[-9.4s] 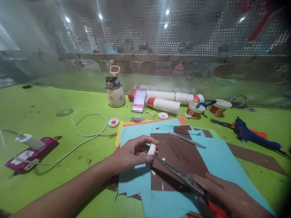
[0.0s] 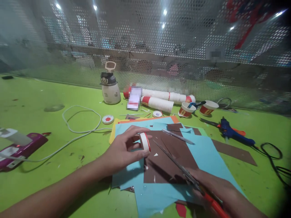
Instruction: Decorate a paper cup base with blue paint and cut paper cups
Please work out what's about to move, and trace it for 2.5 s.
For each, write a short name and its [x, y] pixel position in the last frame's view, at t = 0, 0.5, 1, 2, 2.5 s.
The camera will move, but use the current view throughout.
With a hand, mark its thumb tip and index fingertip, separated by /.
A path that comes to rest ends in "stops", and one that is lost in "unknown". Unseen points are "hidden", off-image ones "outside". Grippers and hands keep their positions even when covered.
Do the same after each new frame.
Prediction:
large red-handled scissors: [192, 180] [188, 181] [185, 181] [185, 180] hidden
left hand: [150, 152]/[150, 132] [153, 156]/[152, 140] [154, 157]/[152, 141] stops

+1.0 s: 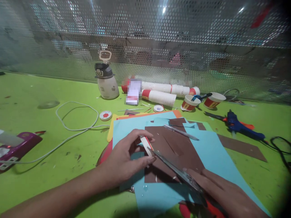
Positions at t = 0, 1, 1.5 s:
right hand: [204, 209]/[188, 177] [202, 212]/[185, 171] unknown

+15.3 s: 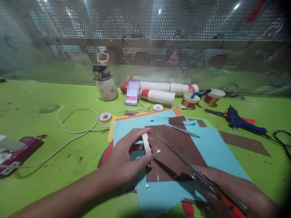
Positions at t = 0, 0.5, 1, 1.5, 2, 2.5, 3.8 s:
white paper cup base with red trim: [147, 145] [148, 149] [144, 159] [145, 159] [145, 159] [145, 160] [145, 155]
large red-handled scissors: hidden hidden [200, 168] [195, 171] [195, 171] [195, 171] [191, 169]
left hand: [155, 153]/[153, 132] [153, 155]/[154, 141] [141, 136]/[161, 154] [143, 134]/[158, 159] [144, 136]/[156, 160] [145, 136]/[156, 164] [142, 133]/[154, 158]

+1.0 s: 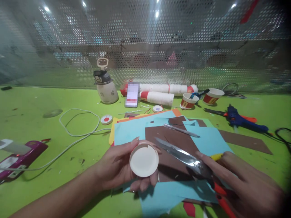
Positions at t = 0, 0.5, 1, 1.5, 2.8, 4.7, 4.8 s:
large red-handled scissors: [200, 168] [196, 171] [196, 172] [196, 172] [192, 169] [194, 172] [194, 172]
left hand: [140, 137]/[160, 154] [143, 135]/[158, 160] [143, 137]/[156, 160] [144, 137]/[155, 164] [142, 135]/[154, 159] stops
right hand: [215, 181]/[198, 157] [211, 185]/[192, 162] [215, 188]/[191, 163] [217, 189]/[192, 166] [205, 183]/[188, 162] unknown

